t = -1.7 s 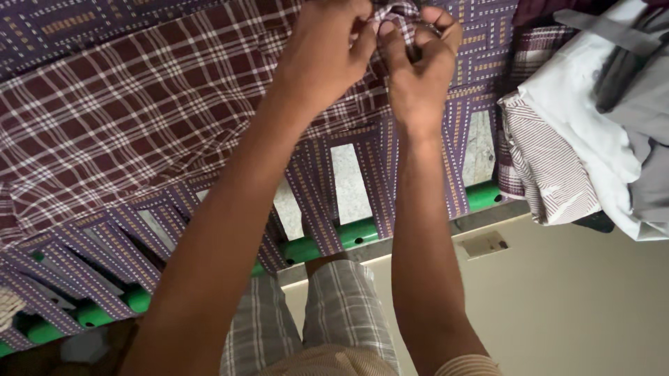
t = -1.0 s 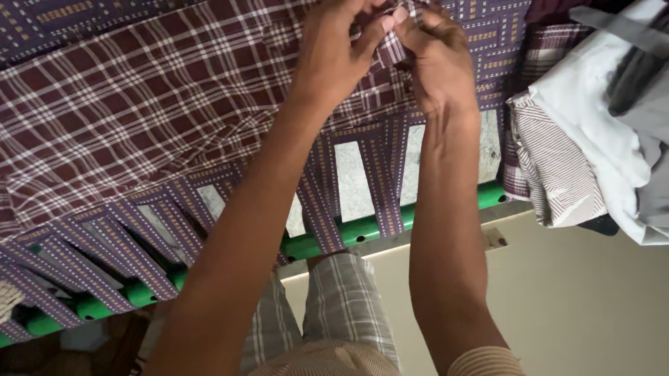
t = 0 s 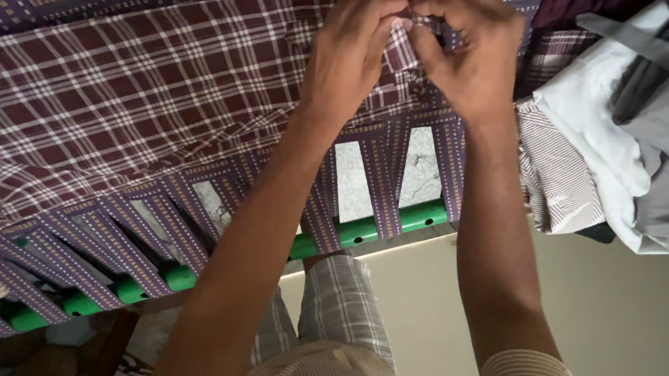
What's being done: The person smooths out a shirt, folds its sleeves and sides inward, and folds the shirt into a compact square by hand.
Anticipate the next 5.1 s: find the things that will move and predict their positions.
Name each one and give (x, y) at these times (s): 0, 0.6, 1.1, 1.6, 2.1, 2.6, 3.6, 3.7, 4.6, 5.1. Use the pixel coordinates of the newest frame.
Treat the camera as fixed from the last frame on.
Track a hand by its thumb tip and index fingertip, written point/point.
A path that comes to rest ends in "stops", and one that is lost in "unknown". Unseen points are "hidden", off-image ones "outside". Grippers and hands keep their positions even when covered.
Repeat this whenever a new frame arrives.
left hand: (393, 22)/(394, 1) (382, 6)/outside (386, 20)/(389, 19) (389, 20)/(392, 19) (385, 23)/(379, 7) (381, 29)/(376, 8) (379, 35)/(375, 20) (380, 36)/(372, 22) (379, 24)/(390, 11) (388, 41)/(392, 28)
right hand: (421, 21)/(421, 5) (394, 53)/(425, 32) (398, 40)/(410, 31) (399, 42)/(407, 30) (399, 29)/outside (412, 34)/(399, 16) (390, 43)/(397, 23) (395, 40)/(397, 19) (414, 31)/(414, 24) (435, 42)/(428, 28)

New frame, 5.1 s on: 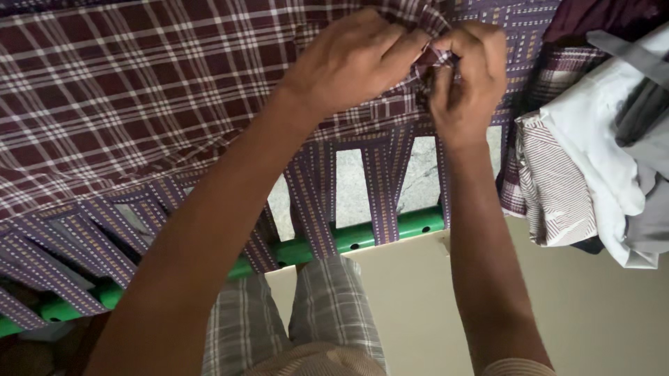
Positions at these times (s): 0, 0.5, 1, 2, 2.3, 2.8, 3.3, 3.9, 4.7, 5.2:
maroon plaid shirt: (146, 89) (145, 88) (146, 98) (149, 99) (144, 99) (149, 102) (163, 97) (159, 98) (162, 98) (154, 101)
left hand: (406, 51)/(411, 39) (413, 49)/(410, 43) (415, 55)/(421, 40) (447, 49)/(429, 21) (441, 31)/(433, 17) (444, 14)/(422, 22) unknown
right hand: (448, 56)/(445, 43) (445, 57)/(441, 44) (499, 33)/(518, 29) (430, 95)/(428, 67) (451, 65)/(447, 62) (469, 57)/(473, 49) (459, 51)/(448, 53) (448, 55)/(456, 57) (468, 18)/(454, 38) (443, 32)/(444, 27)

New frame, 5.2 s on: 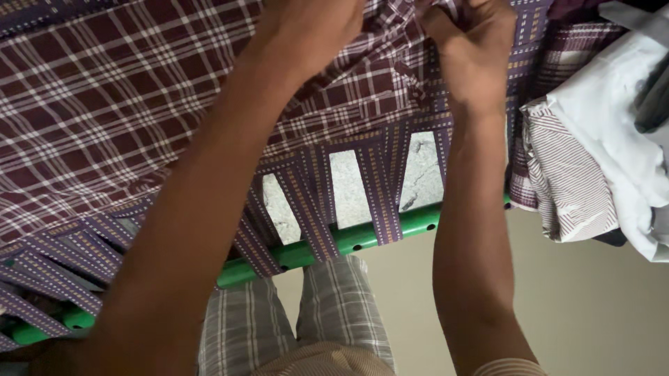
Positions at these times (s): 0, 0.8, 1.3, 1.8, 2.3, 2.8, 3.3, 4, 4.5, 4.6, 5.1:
maroon plaid shirt: (131, 110) (135, 97) (152, 94) (111, 119) (212, 86) (152, 101) (27, 143) (73, 139) outside outside outside
left hand: outside/(348, 16) (319, 102)/(311, 40) unknown
right hand: (426, 11)/(425, 6) (404, 37)/outside (406, 22)/outside outside (447, 24)/(456, 28) (440, 31)/(470, 19) (199, 155)/(229, 99) (218, 88)/(241, 27) outside outside (47, 218)/outside

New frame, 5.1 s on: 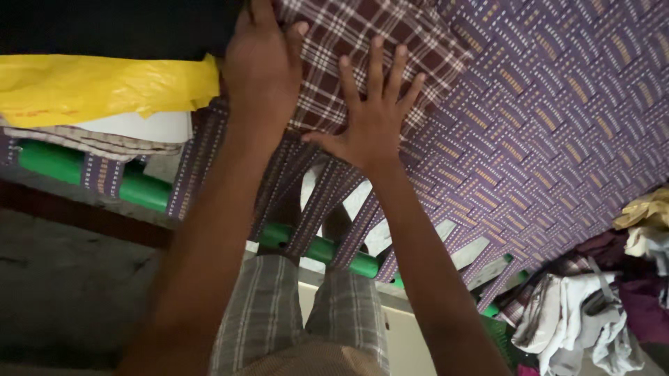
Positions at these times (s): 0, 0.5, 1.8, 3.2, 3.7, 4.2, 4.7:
maroon plaid shirt: (350, 63) (364, 76) (413, 120) (508, 47) (510, 24) (498, 22) (490, 31)
left hand: (306, 23)/outside (330, 55)/(297, 17) (313, 62)/(295, 36) outside outside outside outside
right hand: (299, 134)/(343, 55) (325, 142)/(349, 97) (463, 130)/(480, 75) (643, 148)/(652, 127) (565, 91)/(597, 85) (446, 61)/(479, 34) (449, 59)/(458, 35)

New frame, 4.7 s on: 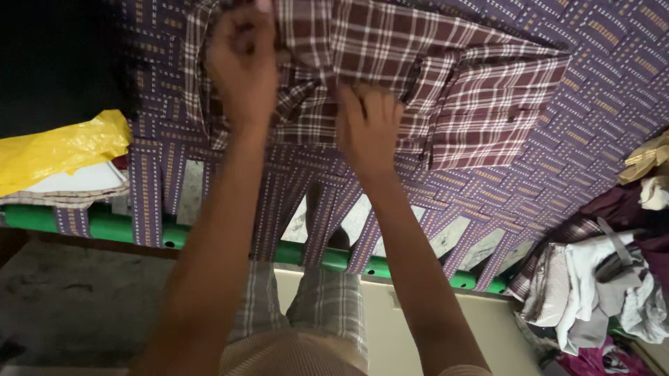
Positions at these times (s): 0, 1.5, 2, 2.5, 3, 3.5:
maroon plaid shirt: (366, 75) (387, 95) (372, 93) (416, 102) (325, 81) (327, 71)
left hand: (263, 17)/(268, 26) (361, 125)/(355, 82) (474, 96)/(460, 53) (435, 121)/(441, 83) (270, 59)/(248, 34) (286, 55)/(274, 38)
right hand: (345, 102)/(341, 84) (531, 118)/(584, 99) (552, 96)/(576, 79) (552, 140)/(602, 117) (263, 160)/(295, 82) (319, 126)/(322, 88)

